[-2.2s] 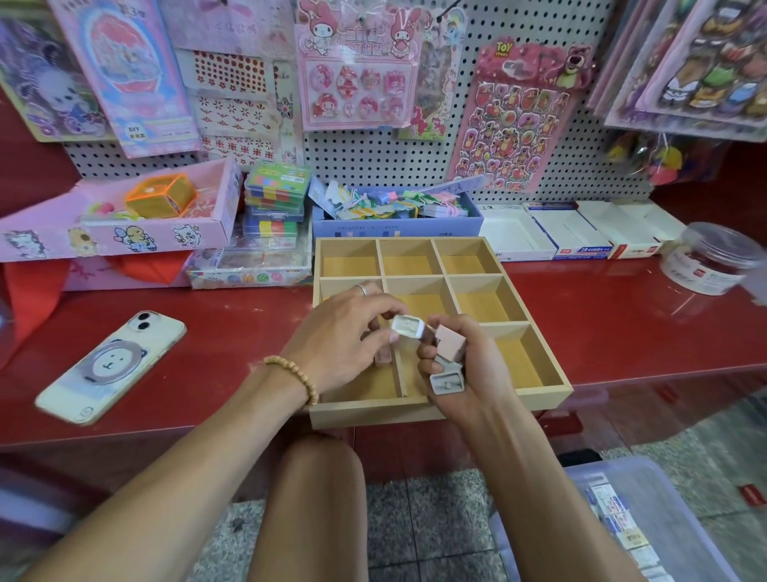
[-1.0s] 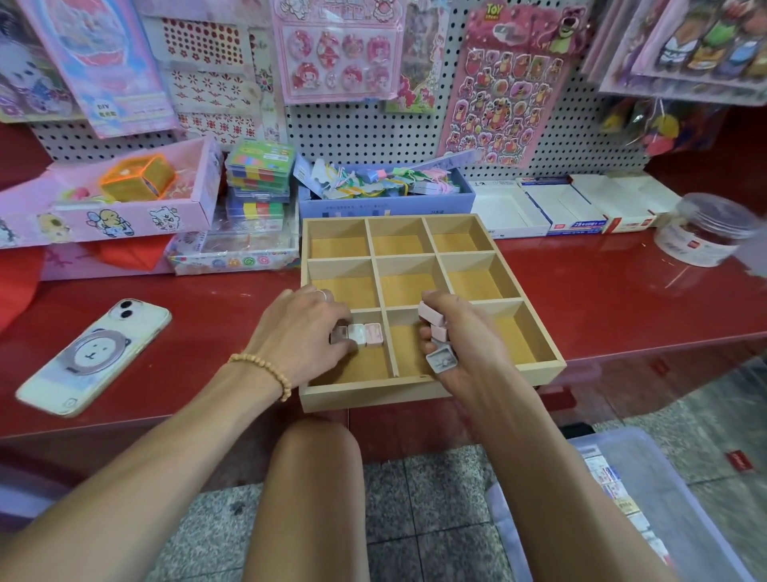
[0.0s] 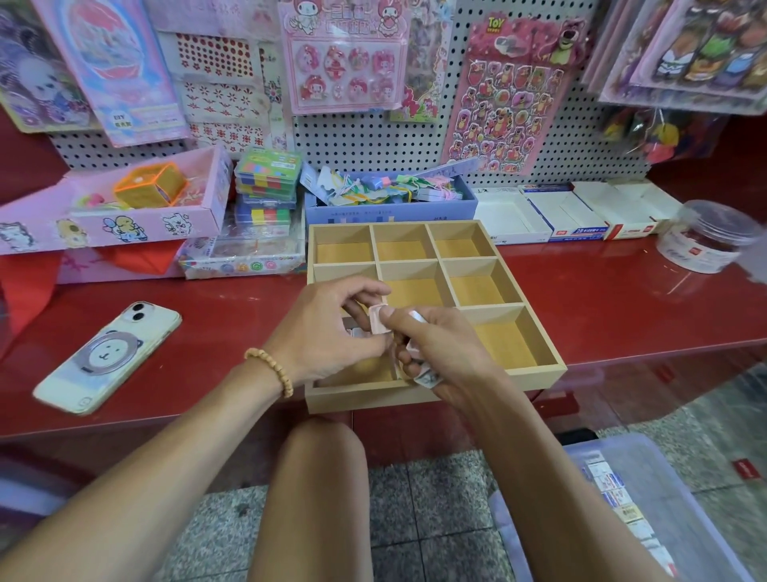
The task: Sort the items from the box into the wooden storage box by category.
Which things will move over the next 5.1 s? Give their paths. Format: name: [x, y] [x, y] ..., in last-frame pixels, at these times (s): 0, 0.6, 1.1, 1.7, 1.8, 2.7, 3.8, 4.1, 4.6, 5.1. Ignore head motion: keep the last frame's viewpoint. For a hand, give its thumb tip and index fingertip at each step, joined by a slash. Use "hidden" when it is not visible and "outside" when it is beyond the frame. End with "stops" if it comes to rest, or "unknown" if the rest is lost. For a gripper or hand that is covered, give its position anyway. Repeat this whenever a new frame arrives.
pink pencil sharpener: [379, 318] [327, 344] [325, 339] [324, 339] hidden hidden hidden hidden hidden hidden
grey-blue pencil sharpener: [428, 377] [439, 358] [437, 355] [434, 341] [423, 338] [367, 353] [378, 358] stops
pink pencil sharpener: hidden [436, 330] [437, 329] [442, 317] [449, 320] [467, 328] [425, 336] [400, 332] [374, 325] [364, 358]
white pencil sharpener: hidden hidden hidden hidden hidden [466, 312] [433, 313] [433, 321] [433, 334] [442, 321]
grey-blue pencil sharpener: hidden hidden hidden hidden hidden [472, 346] [436, 360] [459, 368] [444, 368] [443, 368]
left hand: [387, 339]/[394, 300] [341, 352]/[340, 327] [340, 334]/[344, 322] [433, 339]/[426, 344] [423, 337]/[413, 338] [382, 361]/[376, 335] [434, 345]/[421, 337] [394, 343]/[403, 326] [380, 338]/[386, 303] [372, 366]/[373, 348]
right hand: [379, 308]/[391, 333] [421, 292]/[422, 305] [427, 290]/[422, 304] [450, 277]/[434, 294] [452, 277]/[440, 293] [460, 295]/[448, 303] [425, 318]/[412, 306] [409, 323]/[412, 342] [425, 321]/[405, 327] [434, 321]/[440, 333]

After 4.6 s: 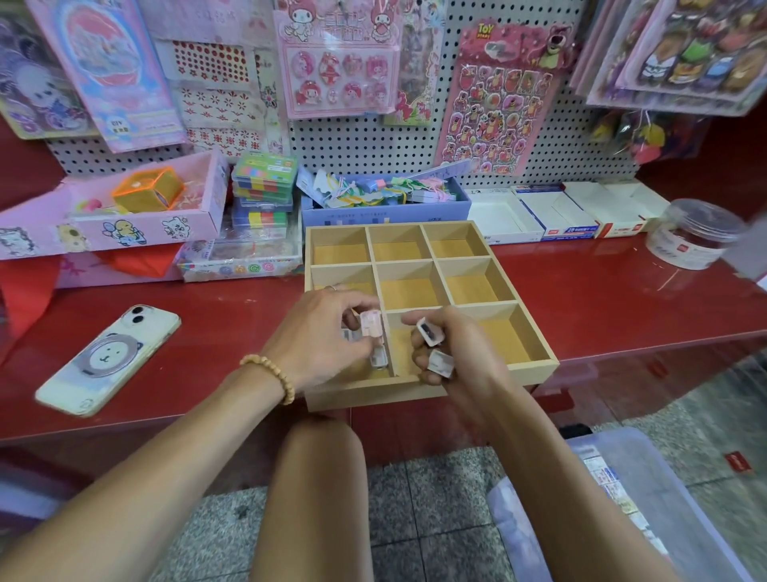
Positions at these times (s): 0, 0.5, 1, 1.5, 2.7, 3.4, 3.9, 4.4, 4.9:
pink pencil sharpener: [372, 323] [362, 356] hidden hidden hidden [361, 359] stops
white pencil sharpener: [429, 331] [437, 318] [404, 330] [390, 325] hidden hidden [342, 359] stops
grey-blue pencil sharpener: [440, 364] [439, 364] [438, 365] [426, 367] [409, 346] [376, 319] [320, 360] hidden hidden
left hand: [377, 336]/[382, 301] [369, 364]/[370, 346] [408, 354]/[404, 312] [393, 342]/[403, 313] [414, 360]/[397, 341] [383, 342]/[385, 318] [338, 371]/[338, 353] [346, 371]/[328, 357] [348, 369]/[334, 356]
right hand: [421, 319]/[401, 325] [430, 319]/[435, 330] [396, 323]/[405, 329] [386, 319]/[391, 336] [407, 334]/[415, 298] [370, 322]/[381, 338] [427, 302]/[424, 317] [434, 309]/[429, 321] [432, 311]/[424, 320]

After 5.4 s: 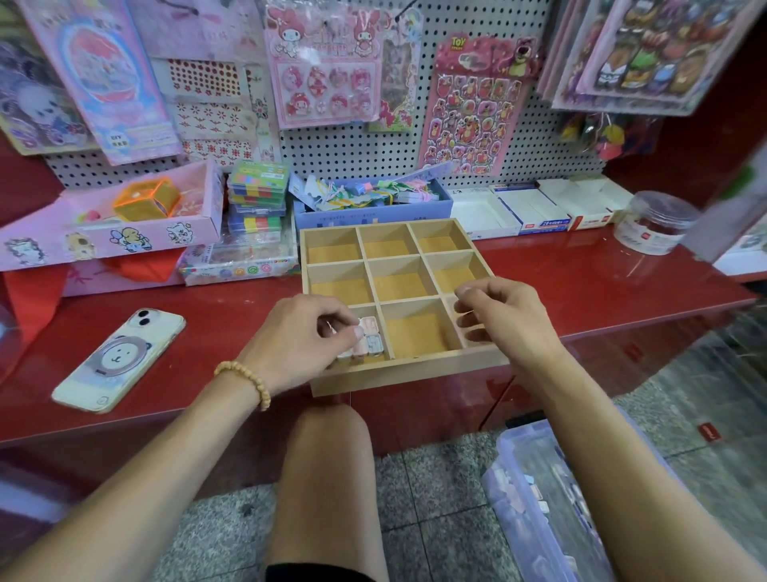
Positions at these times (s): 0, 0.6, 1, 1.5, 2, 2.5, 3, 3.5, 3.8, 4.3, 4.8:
pink pencil sharpener: hidden hidden hidden hidden hidden hidden [581, 478] [675, 426] [673, 396] [541, 341] [451, 335]
white pencil sharpener: hidden hidden hidden hidden hidden hidden hidden hidden hidden [580, 417] [502, 385]
left hand: [359, 328]/[360, 331] [579, 443]/[599, 448] [583, 487]/[591, 486] [555, 479]/[545, 477] [552, 483]/[546, 480] [552, 484]/[545, 479] [573, 457]/[577, 447] [615, 387]/[620, 382] [606, 368]/[603, 362] [517, 330]/[531, 330] [441, 318]/[447, 309]
right hand: [465, 294]/[456, 300] [708, 405]/[698, 411] [644, 494]/[640, 504] [528, 537]/[529, 503] [516, 511]/[521, 497] [527, 503]/[522, 502] [575, 484]/[577, 482] [661, 432]/[660, 428] [651, 405]/[662, 407] [535, 357]/[532, 350] [462, 336]/[461, 337]

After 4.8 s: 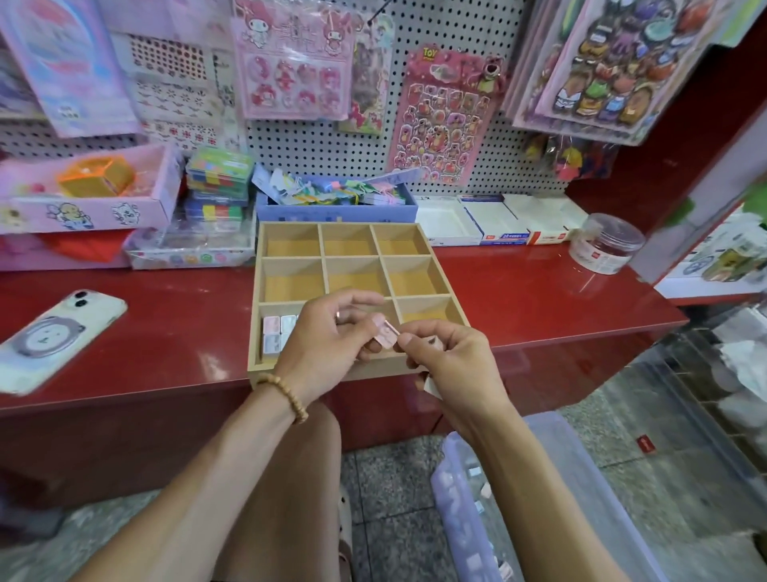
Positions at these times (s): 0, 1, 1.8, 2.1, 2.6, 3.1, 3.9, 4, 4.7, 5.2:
pink pencil sharpener: [386, 335] [317, 314] stops
white pencil sharpener: [431, 386] [461, 378] [410, 347] [381, 308] [360, 309] [295, 317] hidden hidden hidden hidden
pink pencil sharpener: hidden hidden hidden hidden hidden [407, 334] [387, 335] [383, 334] [366, 308] [331, 306]
left hand: [379, 318]/[386, 310] [323, 323]/[319, 299] [411, 347]/[409, 336] [378, 316]/[370, 307] [360, 328]/[348, 317] [313, 332]/[307, 302] [381, 333]/[369, 326] [394, 342]/[386, 336] [367, 308]/[360, 301] [336, 326]/[337, 298]
right hand: [398, 337]/[396, 338] [438, 328]/[432, 328] [401, 299]/[393, 300] [401, 303]/[392, 310] [371, 307]/[365, 304] [399, 314]/[393, 319] [379, 309]/[368, 316] [377, 307]/[362, 316] [370, 322]/[366, 325] [358, 334]/[358, 325]

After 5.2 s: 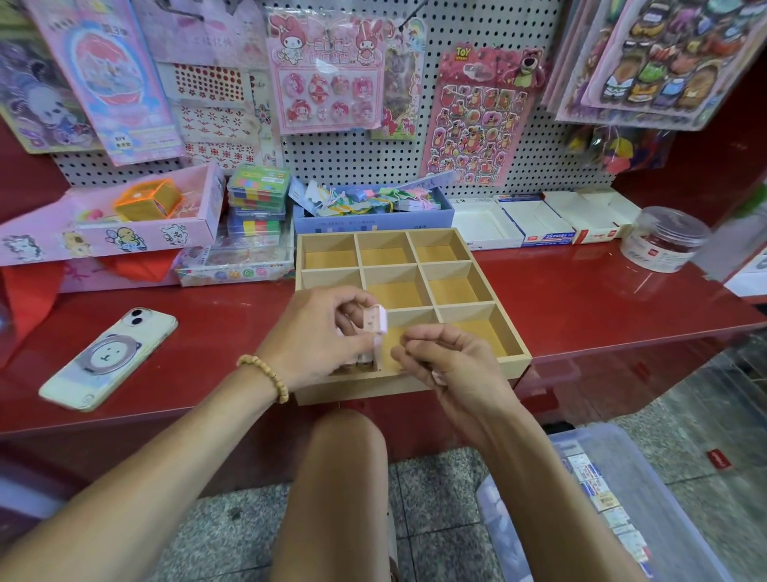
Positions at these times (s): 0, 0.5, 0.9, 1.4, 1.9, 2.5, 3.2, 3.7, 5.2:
pink pencil sharpener: [375, 319] [328, 327] [328, 329] hidden hidden [327, 332] stops
pale blue pencil sharpener: hidden [443, 352] [439, 340] [399, 338] [391, 334] [311, 333] stops
pink pencil sharpener: hidden hidden [449, 363] [430, 382] [426, 377] [421, 338] [414, 342] [404, 345] [382, 357]
left hand: [380, 340]/[381, 312] [332, 328]/[335, 323] [335, 330]/[336, 316] [407, 354]/[405, 333] [396, 351]/[401, 322] [317, 339]/[319, 319] [325, 334]/[322, 319] [412, 359]/[410, 336] [471, 401]/[480, 396]
right hand: [403, 348]/[403, 338] [443, 327]/[426, 336] [432, 342]/[429, 325] [399, 333]/[401, 339] [391, 334]/[396, 347] [415, 340]/[418, 333] [410, 341]/[416, 341] [400, 338]/[405, 344] [645, 416]/[635, 408]

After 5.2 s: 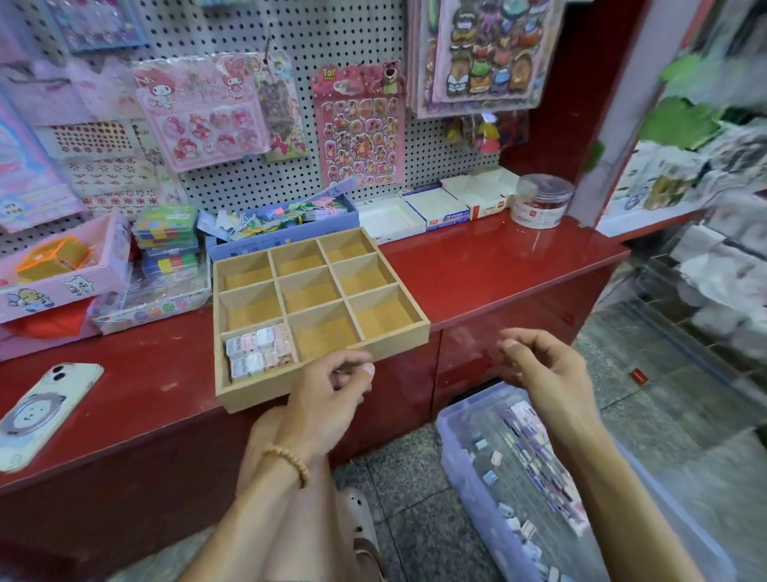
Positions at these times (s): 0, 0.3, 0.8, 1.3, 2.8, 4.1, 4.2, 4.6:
handful of pastel pencil sharpeners: hidden hidden hidden hidden [484, 491] [574, 432] [583, 427] [592, 411]
pale blue pencil sharpener: hidden hidden hidden hidden hidden [550, 410] [551, 406] [544, 370]
left hand: [368, 366]/[375, 359] [452, 410]/[463, 408] [503, 426]/[500, 425] [489, 434]/[487, 428] [488, 431]/[483, 428] [535, 401]/[533, 388] [545, 404]/[547, 386] [549, 380]/[544, 371]
right hand: [504, 343]/[496, 339] [601, 404]/[592, 399] [584, 459]/[580, 457] [474, 470]/[474, 449] [478, 510]/[483, 490] [577, 412]/[555, 411] [582, 399]/[557, 403] [591, 376]/[574, 384]

